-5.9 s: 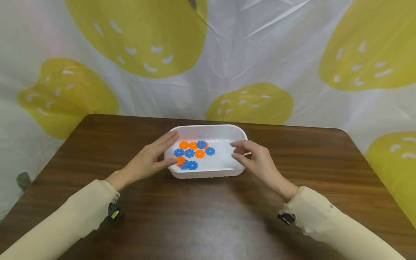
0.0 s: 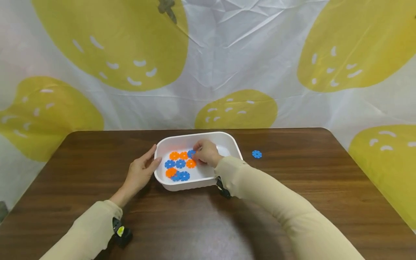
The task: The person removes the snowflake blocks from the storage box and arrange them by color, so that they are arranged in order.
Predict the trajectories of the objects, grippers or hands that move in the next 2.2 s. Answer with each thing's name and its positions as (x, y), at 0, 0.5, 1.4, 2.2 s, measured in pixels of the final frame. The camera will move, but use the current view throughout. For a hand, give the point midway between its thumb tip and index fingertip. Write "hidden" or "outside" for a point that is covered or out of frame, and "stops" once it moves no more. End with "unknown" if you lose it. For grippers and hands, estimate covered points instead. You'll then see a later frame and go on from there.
blue snowflake block: hidden (192, 154) (194, 151) (237, 130)

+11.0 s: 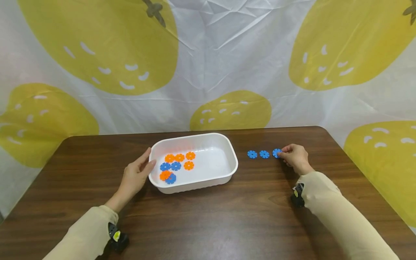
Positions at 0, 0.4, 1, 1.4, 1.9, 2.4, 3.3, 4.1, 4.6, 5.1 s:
blue snowflake block: (170, 178) (170, 178) (170, 178) (170, 178) (170, 178) (170, 178) (170, 179) (170, 180) (169, 179) (186, 161)
right hand: (278, 153) (278, 153) (278, 153) (272, 147) (231, 140) (189, 164) (177, 175) (178, 176) (177, 175) (193, 159)

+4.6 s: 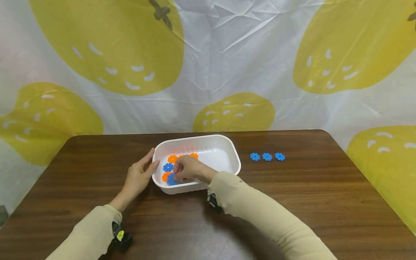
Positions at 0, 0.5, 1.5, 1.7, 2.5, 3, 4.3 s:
blue snowflake block: (172, 179) (189, 162) (281, 147) (289, 152) (292, 156) stops
right hand: (180, 175) (196, 160) (283, 148) (290, 152) (292, 156) (292, 157) (236, 141)

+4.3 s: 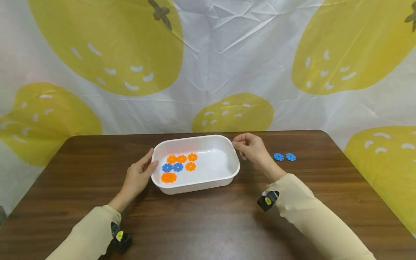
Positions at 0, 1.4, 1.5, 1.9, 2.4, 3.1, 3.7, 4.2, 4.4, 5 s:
blue snowflake block: (178, 167) (178, 167) (177, 167) (177, 167) (177, 168) (177, 169) (177, 167) (185, 159) (192, 156) (228, 145)
right hand: (235, 141) (184, 163) (184, 163) (183, 164) (183, 166) (183, 165) (183, 162) (190, 157) (196, 154) (231, 143)

